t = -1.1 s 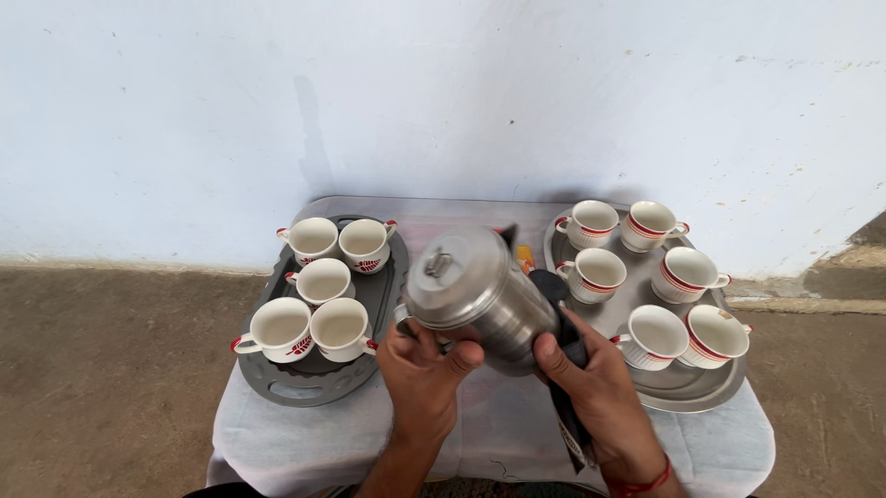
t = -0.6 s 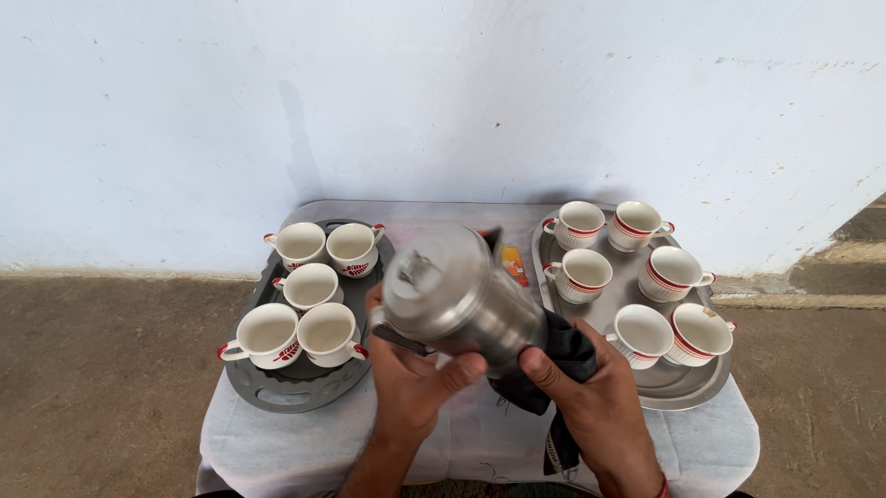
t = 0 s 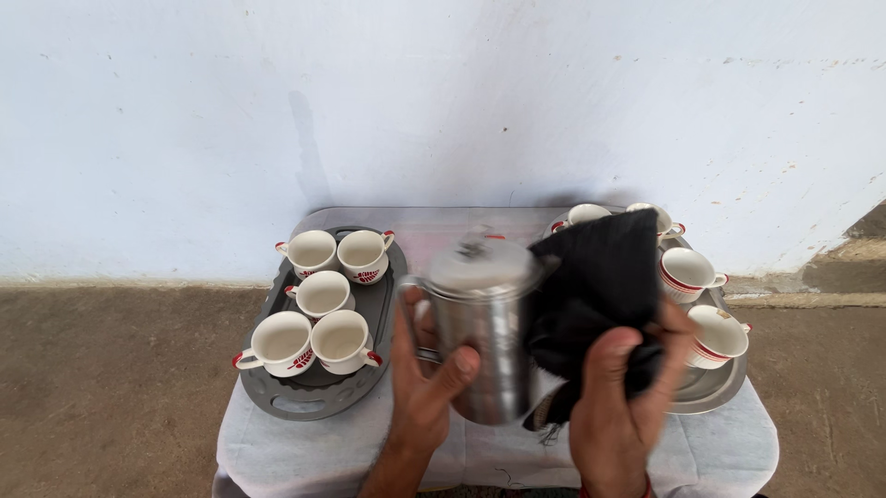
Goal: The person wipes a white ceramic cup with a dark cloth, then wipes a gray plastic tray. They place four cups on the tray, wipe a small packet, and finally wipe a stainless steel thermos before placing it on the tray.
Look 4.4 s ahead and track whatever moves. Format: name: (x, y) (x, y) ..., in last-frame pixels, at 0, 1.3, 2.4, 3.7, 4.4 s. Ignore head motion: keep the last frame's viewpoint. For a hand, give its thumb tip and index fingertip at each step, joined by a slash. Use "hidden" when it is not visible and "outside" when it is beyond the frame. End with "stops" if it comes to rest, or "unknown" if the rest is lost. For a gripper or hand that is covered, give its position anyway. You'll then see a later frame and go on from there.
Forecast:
stainless steel lidded thermos: (483, 329) (471, 294) (471, 318) (507, 346) (459, 328)
dark cloth: (595, 304) (515, 286) (558, 292) (504, 249) (498, 262)
left hand: (465, 353)/(421, 284) (440, 332)/(421, 277) (472, 325)/(416, 268) (516, 409)/(472, 284) (429, 344)/(444, 290)
right hand: (602, 328)/(629, 296) (516, 323)/(520, 281) (544, 319)/(564, 293) (545, 263)/(504, 250) (533, 282)/(487, 252)

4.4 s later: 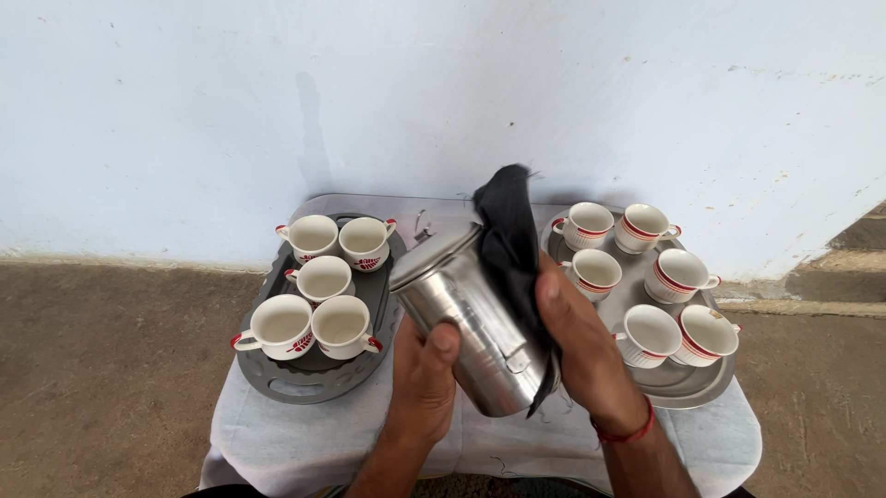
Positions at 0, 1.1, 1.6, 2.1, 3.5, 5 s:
stainless steel lidded thermos: (471, 321) (447, 305) (434, 295) (492, 300) (448, 241) (452, 242)
dark cloth: (515, 256) (542, 360) (538, 349) (544, 384) (561, 263) (620, 261)
left hand: (444, 335)/(454, 283) (470, 342)/(428, 287) (464, 338)/(414, 281) (510, 357)/(456, 279) (476, 278)/(406, 231) (518, 289)/(520, 246)
right hand: (552, 278)/(502, 246) (561, 305)/(519, 298) (563, 301)/(529, 302) (555, 313)/(533, 299) (541, 259)/(562, 247) (623, 233)/(621, 249)

